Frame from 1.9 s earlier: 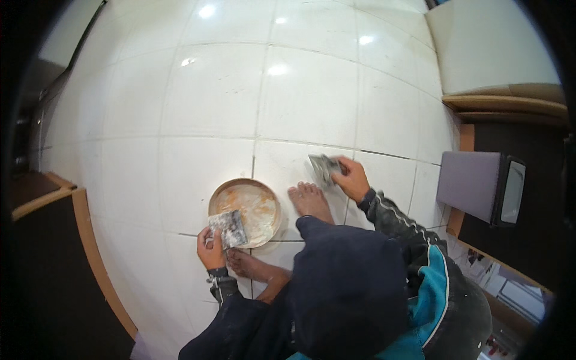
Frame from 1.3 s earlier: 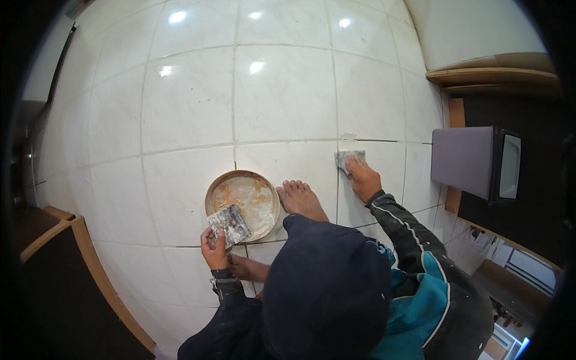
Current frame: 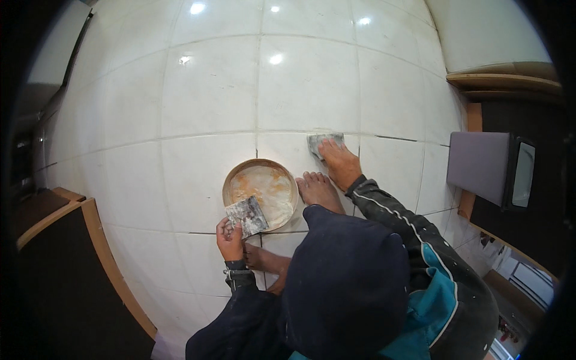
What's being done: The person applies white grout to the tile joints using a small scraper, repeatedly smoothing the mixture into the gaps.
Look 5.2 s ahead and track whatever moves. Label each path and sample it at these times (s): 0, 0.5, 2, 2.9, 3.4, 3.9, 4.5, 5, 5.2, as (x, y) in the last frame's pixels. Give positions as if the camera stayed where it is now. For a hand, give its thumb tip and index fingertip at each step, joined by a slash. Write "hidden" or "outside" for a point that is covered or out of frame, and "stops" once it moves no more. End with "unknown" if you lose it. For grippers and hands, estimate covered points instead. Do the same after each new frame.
dark gray grout scraper: (324, 144) (301, 139) (282, 133) (368, 132) (379, 159) (390, 238) (380, 228) (388, 232) (382, 236)
white-speckled square metal scraper: (247, 217) (245, 216) (248, 216) (248, 217) (242, 207) (289, 209) (315, 219) (344, 228) (341, 228)
left hand: (237, 223)/(228, 217) (236, 224)/(228, 219) (238, 225)/(232, 219) (240, 223)/(232, 217) (235, 211)/(226, 209) (278, 213)/(269, 208) (309, 234)/(308, 211) (335, 242)/(340, 217) (334, 242)/(340, 219)
right hand: (330, 159)/(323, 144) (315, 155)/(307, 138) (290, 155)/(279, 142) (383, 141)/(371, 139) (392, 166)/(392, 151) (398, 246)/(401, 227) (385, 241)/(389, 222) (386, 246)/(396, 228) (378, 252)/(390, 236)

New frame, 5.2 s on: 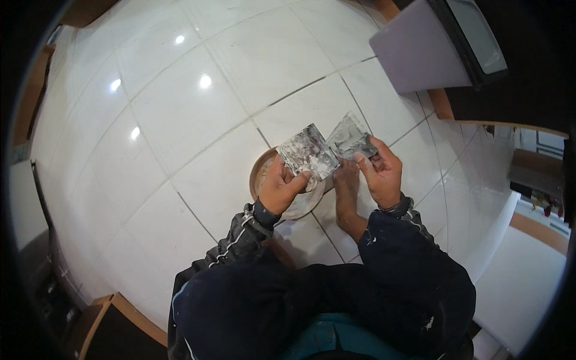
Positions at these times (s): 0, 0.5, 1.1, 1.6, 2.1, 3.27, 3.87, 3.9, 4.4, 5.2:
dark gray grout scraper: (351, 139) (357, 159) (347, 170) (349, 167) (348, 154) (337, 170) (316, 155) (314, 157) (319, 148) (322, 151)
white-speckled square metal scraper: (308, 156) (304, 169) (310, 185) (308, 182) (310, 161) (290, 184) (288, 173) (287, 174) (234, 167) (224, 181)
left hand: (309, 173)/(303, 149) (298, 170)/(304, 161) (302, 190)/(306, 180) (299, 186)/(306, 174) (297, 161)/(304, 164) (277, 176)/(288, 175) (277, 175)/(284, 176) (277, 176)/(285, 176) (217, 172)/(225, 162) (216, 189)/(219, 183)
right hand: (359, 156)/(361, 135) (363, 173)/(373, 149) (357, 178)/(358, 151) (357, 176)/(362, 153) (354, 172)/(354, 151) (351, 173)/(345, 147) (333, 175)/(329, 146) (331, 176)/(324, 147) (332, 162)/(330, 139) (334, 159)/(327, 144)

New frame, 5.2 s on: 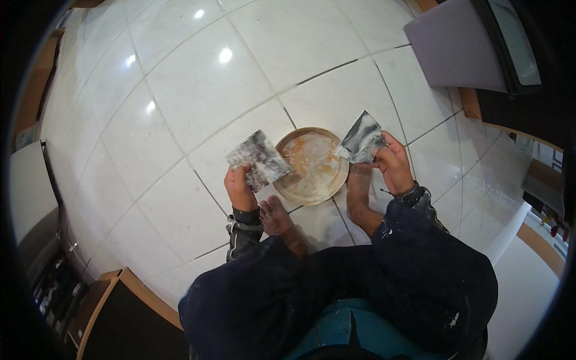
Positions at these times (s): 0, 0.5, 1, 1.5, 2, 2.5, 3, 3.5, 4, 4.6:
dark gray grout scraper: (362, 139) (344, 149) (314, 131) (284, 138) (294, 156) (293, 138) (286, 157) (322, 130) (330, 113) (359, 128)
white-speckled square metal scraper: (258, 161) (259, 165) (255, 122) (257, 124) (260, 122) (256, 122) (249, 128) (251, 128) (268, 135) (284, 150)
round tan grout pan: (311, 166) (311, 166) (312, 135) (305, 132) (304, 132) (306, 131) (307, 131) (305, 132) (292, 132) (292, 132)
left hand: (250, 169)/(253, 163) (247, 168)/(254, 148) (245, 129)/(252, 109) (244, 130)/(250, 117) (246, 127)/(252, 115) (244, 128)/(251, 110) (242, 133)/(248, 115) (240, 135)/(246, 120) (255, 141)/(259, 128) (272, 152)/(281, 148)
right hand: (373, 149)/(367, 132) (351, 149)/(341, 132) (319, 134)/(314, 118) (299, 143)/(284, 132) (308, 163)/(294, 163) (299, 143)/(287, 135) (295, 155)/(284, 151) (325, 135)/(316, 130) (341, 117)/(334, 98) (366, 132)/(368, 115)

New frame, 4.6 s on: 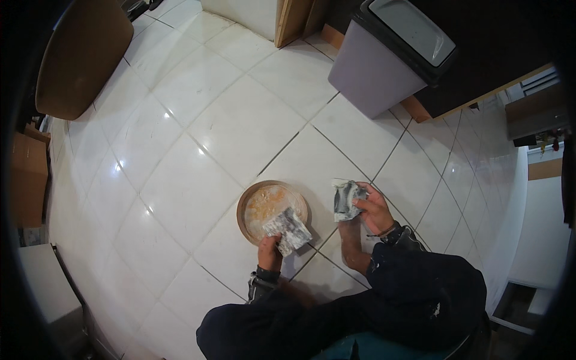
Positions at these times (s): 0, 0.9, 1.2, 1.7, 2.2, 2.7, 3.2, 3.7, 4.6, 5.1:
dark gray grout scraper: (349, 199) (356, 173) (320, 176) (277, 162) (314, 149) (390, 126) (397, 120) (392, 114) (329, 79) (291, 52)
white-speckled square metal scraper: (287, 230) (290, 219) (268, 246) (283, 286) (278, 237) (275, 112) (316, 52) (318, 41) (222, 48) (218, 42)
round tan grout pan: (273, 214) (273, 214) (273, 214) (268, 191) (278, 216) stops
lavender swing-lid trash bin: (391, 56) (391, 56) (391, 56) (391, 56) (391, 56) (391, 56) (391, 56) (395, 52) (304, 27) (273, 9)
left hand: (278, 235)/(283, 229) (281, 226)/(285, 225) (262, 248)/(270, 249) (281, 296)/(275, 289) (273, 245)/(272, 237) (270, 106)/(279, 106) (313, 52)/(317, 49) (313, 46)/(320, 41) (221, 47)/(229, 44) (212, 41)/(222, 35)
right hand: (356, 201)/(352, 185) (363, 172)/(355, 166) (328, 167)/(319, 164) (280, 160)/(275, 158) (321, 147)/(315, 143) (399, 130)/(393, 118) (405, 124)/(399, 110) (403, 118)/(399, 105) (335, 84)/(331, 75) (295, 54)/(293, 50)

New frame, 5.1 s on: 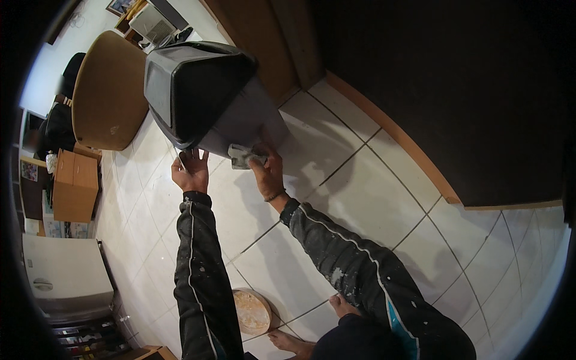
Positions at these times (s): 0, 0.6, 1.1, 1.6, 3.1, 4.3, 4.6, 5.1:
dark gray grout scraper: (246, 157) (244, 131) (347, 168) (370, 175) (331, 117) (296, 106) (286, 99) (287, 96)
white-speckled square metal scraper: (182, 159) (183, 235) (208, 275) (229, 247) outside outside outside outside
lavender swing-lid trash bin: (214, 101) (218, 98) (189, 88) stops
left hand: (178, 158)/(182, 152) (182, 242)/(188, 226) (195, 280)/(216, 272) (219, 260)/(242, 250) outside outside outside outside
right hand: (249, 159)/(251, 149) (249, 133)/(247, 129) (354, 170)/(346, 152) (384, 176)/(377, 162) (331, 112)/(329, 101) (312, 105)/(296, 101) (307, 96)/(286, 98) (305, 97)/(287, 96)

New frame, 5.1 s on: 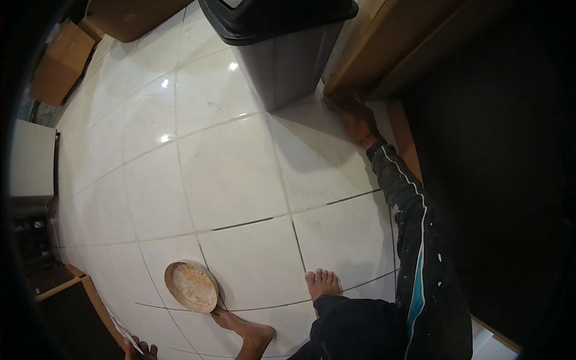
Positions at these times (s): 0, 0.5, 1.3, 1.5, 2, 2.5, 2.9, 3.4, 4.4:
dark gray grout scraper: (331, 103) (334, 119) (348, 102) (336, 109) (335, 107) (328, 104) (325, 112) (333, 118) (336, 122)
right hand: (346, 113)/(332, 102) (343, 121)/(330, 117) (345, 110)/(341, 106) (338, 121)/(337, 118) (346, 118)/(332, 109) (345, 114)/(329, 103) (337, 115)/(325, 109) (348, 125)/(330, 119) (353, 129)/(336, 123)

